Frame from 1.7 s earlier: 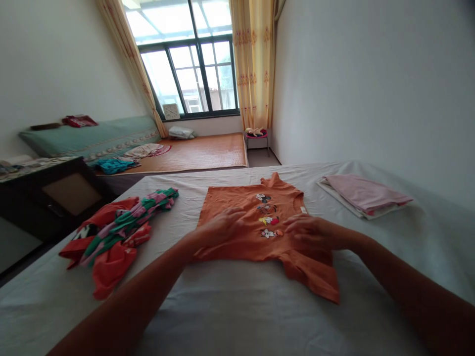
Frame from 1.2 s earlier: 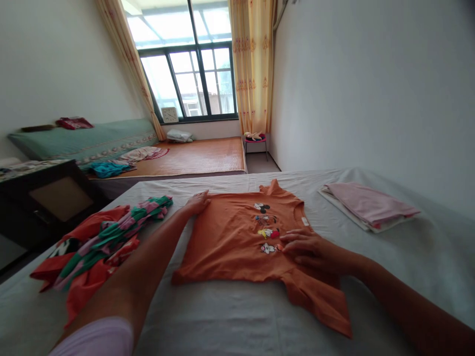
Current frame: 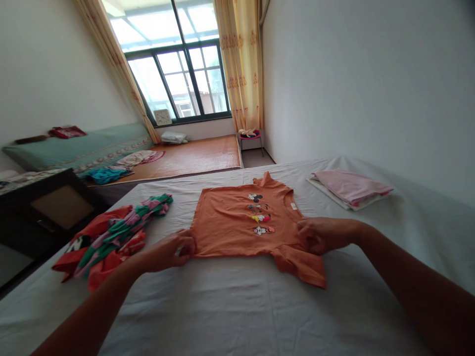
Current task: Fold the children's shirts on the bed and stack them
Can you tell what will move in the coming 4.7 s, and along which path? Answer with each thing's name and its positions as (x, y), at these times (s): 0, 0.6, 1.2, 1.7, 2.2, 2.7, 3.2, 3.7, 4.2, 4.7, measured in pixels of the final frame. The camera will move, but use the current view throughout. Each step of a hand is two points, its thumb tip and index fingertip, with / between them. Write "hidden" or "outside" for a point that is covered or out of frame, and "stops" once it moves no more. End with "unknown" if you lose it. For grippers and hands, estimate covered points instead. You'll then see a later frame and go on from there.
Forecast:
orange cartoon-print T-shirt: (247, 219) (246, 216) (248, 204) (254, 217) (250, 217) (249, 216) (250, 216) (258, 217) (260, 216) (252, 216)
left hand: (190, 257)/(191, 259) (194, 238)/(193, 240) (203, 210)/(202, 200) (191, 245)/(197, 246) (203, 226)/(206, 225) (240, 238)/(248, 234) (233, 242)/(238, 224) (254, 214)/(255, 217) (269, 212)/(279, 212) (281, 217)/(288, 219)
right hand: (314, 249)/(312, 253) (310, 255)/(312, 255) (293, 204)/(294, 194) (311, 216)/(317, 222) (285, 220)/(281, 218) (282, 217)/(276, 212) (285, 216)/(283, 203) (290, 199)/(289, 194) (305, 209)/(297, 210) (292, 213)/(289, 214)

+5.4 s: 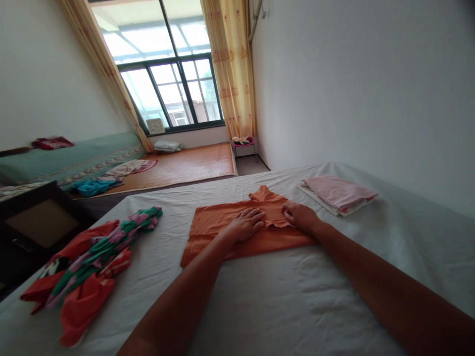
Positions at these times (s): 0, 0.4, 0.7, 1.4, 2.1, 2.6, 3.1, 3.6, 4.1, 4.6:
left hand: (263, 224)/(265, 215) (201, 212)/(203, 204) (201, 210)/(205, 207) (193, 237)/(201, 234) (193, 240)/(199, 240) (233, 236)/(240, 225) (265, 225)/(264, 218) (270, 231)/(279, 227) (271, 234)/(278, 228) (280, 235)/(286, 229)
right hand: (286, 214)/(284, 214) (282, 196)/(281, 195) (268, 199)/(268, 195) (289, 228)/(280, 221) (283, 225)/(286, 228) (284, 221)/(285, 222) (289, 220)/(289, 220) (283, 218)/(279, 219) (305, 213)/(294, 205) (299, 203)/(299, 208)

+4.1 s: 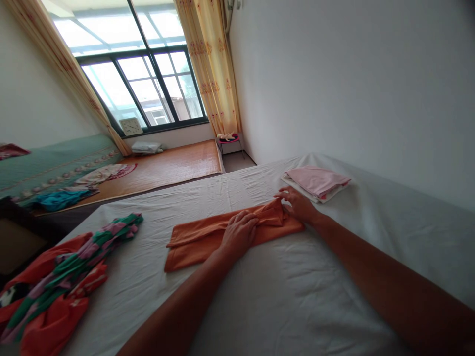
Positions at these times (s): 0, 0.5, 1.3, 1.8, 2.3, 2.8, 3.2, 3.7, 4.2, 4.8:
orange cartoon-print T-shirt: (232, 233) (231, 232) (233, 231) (235, 233) (238, 234) (242, 233) (274, 223) (273, 225) (264, 220) (263, 223)
left hand: (256, 228)/(262, 221) (264, 228)/(269, 221) (267, 236)/(266, 217) (231, 239)/(224, 225) (183, 247)/(173, 251) (198, 225)/(193, 222) (265, 200)/(261, 197) (260, 208)/(260, 200) (260, 227)/(248, 210) (264, 247)/(262, 222)
right hand: (287, 203)/(276, 197) (281, 195)/(282, 199) (252, 226)/(248, 212) (262, 222)/(257, 212) (270, 208)/(265, 203) (265, 219)/(255, 220) (291, 185)/(282, 194) (276, 199)/(265, 194) (272, 220)/(278, 213) (269, 210)/(271, 200)

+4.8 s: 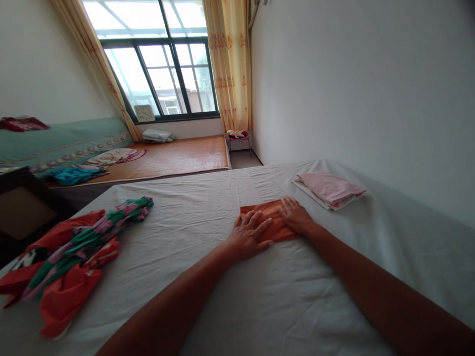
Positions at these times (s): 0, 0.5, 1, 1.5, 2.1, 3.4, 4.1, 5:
orange cartoon-print T-shirt: (273, 222) (277, 219) (319, 159) (334, 186) stops
green and pink striped shirt: (91, 239) (91, 239) (91, 239) (91, 239) hidden (232, 222) (234, 224) (240, 227)
left hand: (272, 244)/(272, 220) (270, 246)/(273, 225) (259, 226)/(257, 210) (263, 236)/(264, 222) unknown
right hand: (279, 210)/(281, 200) (280, 211)/(282, 211) (333, 160)/(333, 159) (297, 205)/(298, 201) (263, 225)/(258, 216) (268, 239)/(261, 230) (305, 193)/(305, 189) (302, 194)/(301, 192)

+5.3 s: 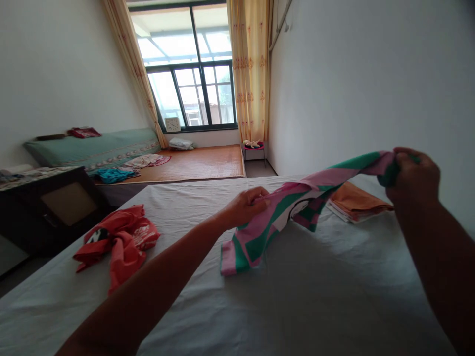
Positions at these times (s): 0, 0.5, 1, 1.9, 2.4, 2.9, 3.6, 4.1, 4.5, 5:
green and pink striped shirt: (286, 207) (247, 210) (245, 218) (248, 214) (262, 230) (269, 234) (267, 218) (267, 229) (265, 229) (263, 227)
left hand: (271, 204)/(268, 206) (213, 199)/(210, 198) (220, 264)/(228, 246) (218, 233)/(222, 232) (227, 270)/(237, 272) (234, 280)/(239, 285) (228, 234)/(227, 214) (210, 249)/(216, 245) (235, 223)/(241, 218) (262, 248)/(269, 233)
right hand: (392, 154)/(390, 148) (246, 159)/(252, 148) (288, 203)/(294, 203) (277, 235)/(275, 227) (322, 241)/(306, 239) (335, 256)/(320, 255) (313, 220)/(310, 207) (320, 231)/(318, 234) (302, 202)/(306, 196) (296, 194)/(299, 188)

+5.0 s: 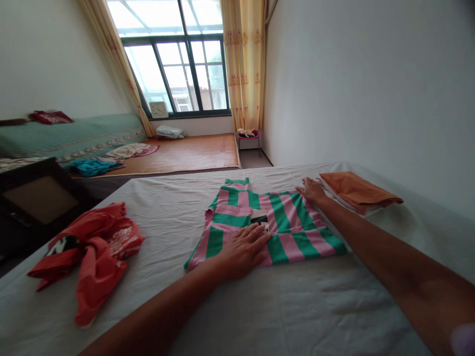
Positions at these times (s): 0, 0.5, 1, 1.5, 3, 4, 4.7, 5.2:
green and pink striped shirt: (266, 227) (265, 227) (263, 227) (260, 227) (263, 228) (255, 228) (263, 231) (269, 236)
left hand: (265, 253)/(272, 234) (238, 222)/(231, 209) (212, 216)/(214, 208) (215, 218)/(216, 202) (230, 229)/(233, 216) (220, 218)/(219, 199) (218, 214)/(227, 212) (220, 238)/(230, 230)
right hand: (298, 186)/(302, 180) (304, 232)/(307, 215) (310, 230)/(307, 217) (244, 214)/(239, 203) (270, 207)/(266, 196) (238, 194)/(236, 192) (298, 196)/(295, 195) (327, 219)/(316, 219)

